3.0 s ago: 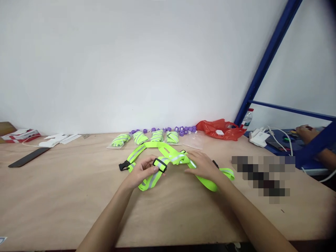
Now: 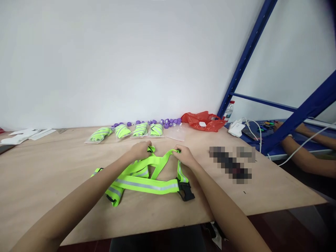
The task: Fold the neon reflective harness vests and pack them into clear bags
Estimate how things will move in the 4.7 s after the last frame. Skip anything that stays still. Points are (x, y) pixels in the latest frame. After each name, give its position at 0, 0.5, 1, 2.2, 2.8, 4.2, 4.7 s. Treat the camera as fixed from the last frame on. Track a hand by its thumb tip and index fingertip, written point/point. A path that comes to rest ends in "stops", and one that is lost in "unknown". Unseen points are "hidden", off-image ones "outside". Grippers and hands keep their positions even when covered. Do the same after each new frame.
neon reflective harness vest: (150, 174) (154, 153) (151, 157) (160, 154) (158, 153) stops
left hand: (150, 153)/(151, 146) (114, 138)/(106, 134) (123, 148)/(121, 139) (151, 168)/(153, 158) (160, 175)/(154, 169) (130, 164)/(141, 153) (136, 162)/(142, 153)
right hand: (174, 152)/(175, 154) (194, 138)/(195, 141) (160, 156)/(158, 149) (175, 148)/(173, 145) (178, 141)/(181, 139) (158, 164)/(154, 161) (157, 165)/(154, 159)

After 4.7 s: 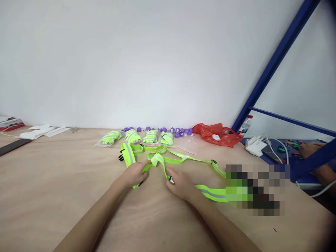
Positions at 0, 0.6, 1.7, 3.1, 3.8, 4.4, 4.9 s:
neon reflective harness vest: (168, 165) (168, 166) (167, 169) (172, 168) (187, 168) (179, 206) outside
left hand: (145, 172)/(152, 162) (142, 169)/(152, 165) (151, 172)/(154, 175) (132, 176)/(135, 177) (163, 188)/(158, 192) (55, 31)/(97, 24) (198, 126)/(202, 132)
right hand: (168, 179)/(165, 171) (175, 175)/(167, 165) (173, 170)/(171, 166) (187, 172)/(186, 177) (235, 155)/(236, 167) outside/(331, 102) (263, 133)/(243, 126)

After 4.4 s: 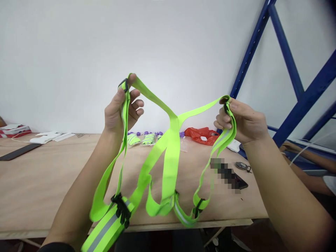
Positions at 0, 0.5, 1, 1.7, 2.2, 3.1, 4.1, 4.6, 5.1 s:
neon reflective harness vest: (168, 154) (177, 168) (174, 172) (160, 153) (158, 143) (168, 172) (166, 170) (167, 172) (167, 167)
left hand: (119, 82)/(133, 78) (172, 115)/(177, 120) (181, 121)/(184, 120) (153, 90)/(155, 88) (146, 86)/(147, 88) (151, 132)/(150, 135) (162, 174)/(156, 171) (158, 173)/(157, 177) (155, 172)/(155, 176)
right hand: (226, 105)/(223, 107) (193, 117)/(194, 118) (185, 126)/(184, 120) (179, 183)/(176, 188) (195, 179)/(195, 180) (203, 177)/(205, 174) (159, 151)/(162, 147) (166, 141)/(166, 139) unknown

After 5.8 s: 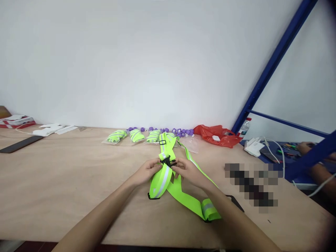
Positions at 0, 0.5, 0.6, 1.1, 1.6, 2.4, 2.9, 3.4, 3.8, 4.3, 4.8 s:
neon reflective harness vest: (176, 175) (174, 172) (174, 171) (174, 172) (172, 175) (174, 175) (181, 178) (174, 180) (172, 184) (170, 185) (170, 188)
left hand: (165, 164)/(168, 165) (162, 177)/(158, 182) (161, 173)/(156, 180) (151, 154)/(146, 161) (152, 164)/(146, 165) (167, 176)/(166, 163) (161, 182)/(164, 169) (131, 177)/(136, 175) (122, 183)/(124, 188) (114, 190)/(112, 198) (113, 193)/(117, 186)
right hand: (172, 166)/(171, 164) (187, 151)/(187, 151) (188, 152)/(189, 151) (183, 157)/(184, 157) (176, 163)/(175, 158) (176, 178)/(174, 170) (196, 210)/(184, 205) (196, 220)/(195, 185) (197, 217)/(193, 187) (202, 214)/(199, 186) (250, 206)/(252, 199)

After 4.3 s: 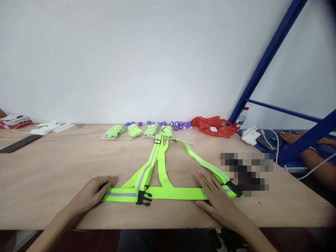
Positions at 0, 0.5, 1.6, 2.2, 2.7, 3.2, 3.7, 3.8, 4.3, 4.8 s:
left hand: (113, 182)/(112, 189) (112, 184)/(116, 178) (198, 189)/(197, 181) (180, 188)/(181, 184) (181, 203)/(181, 191) (174, 200)/(177, 190) (171, 199)/(173, 189) (171, 199)/(174, 189) (127, 207)/(131, 190) (111, 205)/(116, 186)
right hand: (197, 199)/(195, 175) (242, 190)/(244, 184) (209, 197)/(201, 196) (211, 203)/(204, 189) (207, 196)/(204, 185) (207, 200)/(198, 183) (215, 203)/(204, 185) (215, 202)/(204, 185) (219, 202)/(212, 185) (218, 203)/(211, 189)

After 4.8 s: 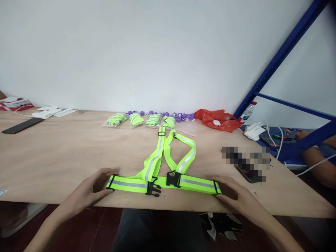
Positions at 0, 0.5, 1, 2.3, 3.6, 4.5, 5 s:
neon reflective harness vest: (165, 167) (166, 167) (167, 167) (169, 167) (172, 166) (169, 167) (170, 165)
left hand: (113, 187)/(118, 170) (109, 184)/(117, 170) (111, 186)/(119, 172) (176, 137)/(181, 137) unknown
right hand: (216, 191)/(210, 179) (219, 192)/(211, 180) (219, 193)/(209, 180) (196, 180)/(192, 173) (189, 183)/(182, 178) (189, 183)/(182, 175) (173, 174)/(169, 174)

